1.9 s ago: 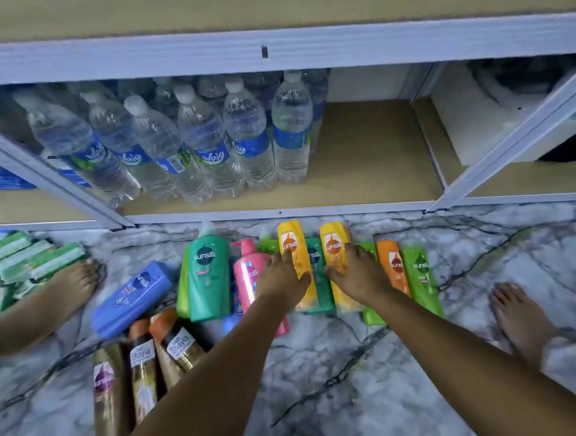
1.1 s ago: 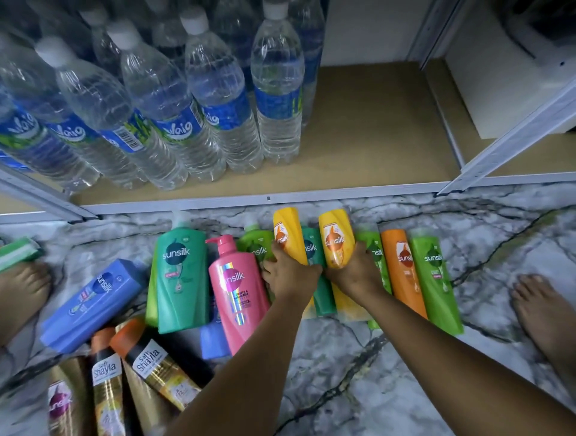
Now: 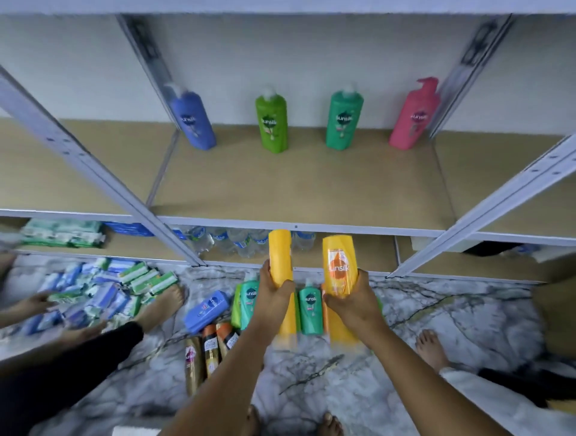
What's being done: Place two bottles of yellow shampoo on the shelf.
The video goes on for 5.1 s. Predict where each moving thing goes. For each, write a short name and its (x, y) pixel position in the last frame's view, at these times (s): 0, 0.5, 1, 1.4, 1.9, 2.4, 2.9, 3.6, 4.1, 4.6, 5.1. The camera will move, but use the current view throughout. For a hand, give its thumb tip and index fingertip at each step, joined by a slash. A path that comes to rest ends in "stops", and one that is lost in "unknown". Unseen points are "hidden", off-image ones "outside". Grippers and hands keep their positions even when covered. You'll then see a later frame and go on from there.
yellow Sunsilk bottle: (283, 288) (282, 240) (172, 133) outside outside outside outside outside outside outside outside
yellow Sunsilk bottle: (340, 291) (393, 270) (350, 160) outside outside outside outside outside outside outside outside
left hand: (290, 282)/(275, 257) (301, 228)/(272, 191) (169, 72)/(130, 17) outside outside outside outside outside outside outside (122, 73)/(93, 33)
right hand: (323, 295)/(345, 277) (363, 278)/(400, 240) (298, 171)/(351, 108) outside outside outside outside outside outside outside (178, 77)/(218, 37)

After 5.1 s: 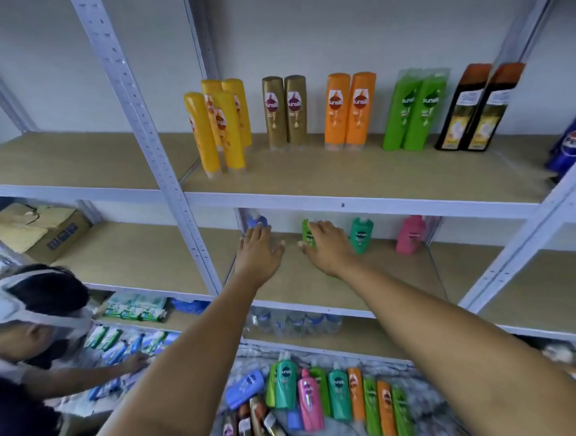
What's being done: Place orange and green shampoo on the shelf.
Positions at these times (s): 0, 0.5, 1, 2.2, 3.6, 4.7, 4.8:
orange Sunsilk bottle: (356, 394) (356, 394) (356, 394) (363, 392) (346, 363) (365, 355) (353, 330)
green Sunsilk bottle: (372, 405) (372, 405) (372, 405) (374, 402) (369, 372) (427, 355) (416, 331)
left hand: (281, 240)/(267, 223) (331, 327)/(319, 307) (353, 390)/(345, 376) (368, 401)/(352, 384) (349, 376)/(332, 357) (359, 339)/(321, 306) (348, 318)/(314, 289)
right hand: (300, 241)/(311, 222) (354, 330)/(363, 315) (367, 395)/(376, 387) (365, 411)/(379, 407) (361, 378)/(369, 371) (389, 341)/(403, 320) (380, 320)/(395, 300)

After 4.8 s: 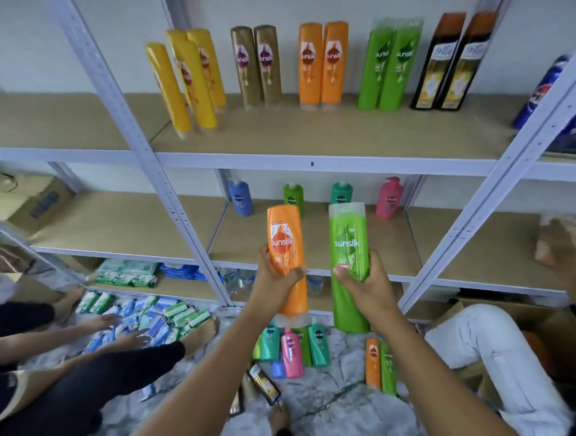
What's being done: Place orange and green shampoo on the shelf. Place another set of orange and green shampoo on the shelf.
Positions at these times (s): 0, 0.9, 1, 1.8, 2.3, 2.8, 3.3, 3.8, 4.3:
orange Sunsilk bottle: (288, 264) (233, 104) (231, 98) (228, 89) (228, 86) (229, 86) stops
green Sunsilk bottle: (350, 267) (277, 102) (271, 96) (262, 88) (261, 86) (261, 85) (261, 84) (264, 88) (264, 88)
left hand: (306, 267)/(277, 243) (247, 109)/(228, 95) (245, 102)/(226, 89) (241, 94)/(215, 78) (241, 93)/(217, 79) (241, 94)/(223, 82) (241, 119)/(222, 97) (267, 167)/(256, 152) (297, 257)/(287, 242)
right hand: (334, 268)/(350, 251) (266, 109)/(279, 94) (261, 104)/(272, 89) (251, 99)/(266, 87) (251, 96)/(266, 85) (252, 94)/(266, 86) (261, 119)/(273, 104) (291, 167)/(305, 150) (324, 261)/(337, 249)

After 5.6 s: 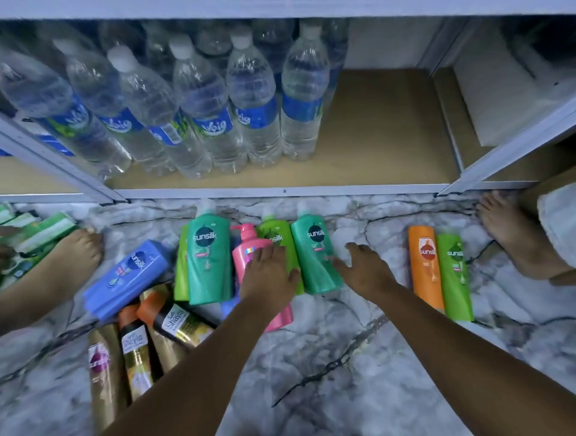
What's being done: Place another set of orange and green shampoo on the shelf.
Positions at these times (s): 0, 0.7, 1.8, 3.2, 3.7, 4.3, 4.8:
orange Sunsilk bottle: (426, 271) (428, 272) (391, 253) hidden hidden hidden hidden
green Sunsilk bottle: (455, 274) (455, 274) (435, 265) hidden hidden hidden hidden
left hand: (294, 267)/(281, 248) (428, 268)/(407, 258) (418, 236)/(393, 225) unknown
right hand: (332, 257)/(347, 247) (443, 275)/(464, 259) (411, 255)/(435, 240) unknown

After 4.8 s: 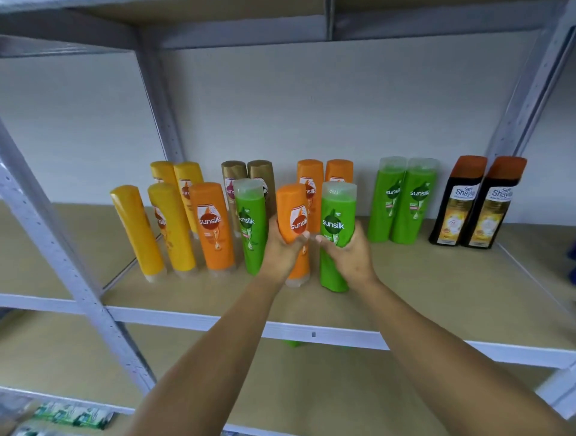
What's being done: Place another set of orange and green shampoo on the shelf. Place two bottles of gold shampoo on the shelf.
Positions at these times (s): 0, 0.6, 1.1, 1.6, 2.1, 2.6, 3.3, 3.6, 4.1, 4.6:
left hand: (310, 230)/(288, 209) (312, 229)/(291, 207) (307, 241)/(288, 222) (298, 279)/(285, 249) (289, 344)/(278, 310) outside outside outside outside outside
right hand: (313, 236)/(331, 219) (314, 235)/(327, 220) (316, 236)/(328, 225) (328, 273)/(347, 249) (324, 355)/(343, 324) outside outside outside outside outside

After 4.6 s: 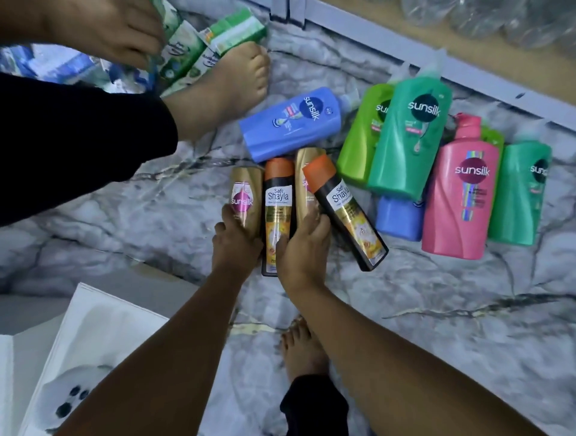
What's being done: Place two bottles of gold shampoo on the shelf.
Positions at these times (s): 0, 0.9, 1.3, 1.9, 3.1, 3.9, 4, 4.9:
gold Sunsilk bottle: (243, 216) (248, 213) (274, 203) (533, 165) hidden hidden hidden hidden
gold Sunsilk bottle: (308, 198) (298, 224) (408, 205) hidden hidden hidden hidden hidden
left hand: (257, 238)/(227, 207) (265, 236)/(234, 210) (340, 240)/(271, 180) unknown
right hand: (285, 235)/(318, 209) (284, 254)/(311, 229) (406, 262)/(446, 225) unknown

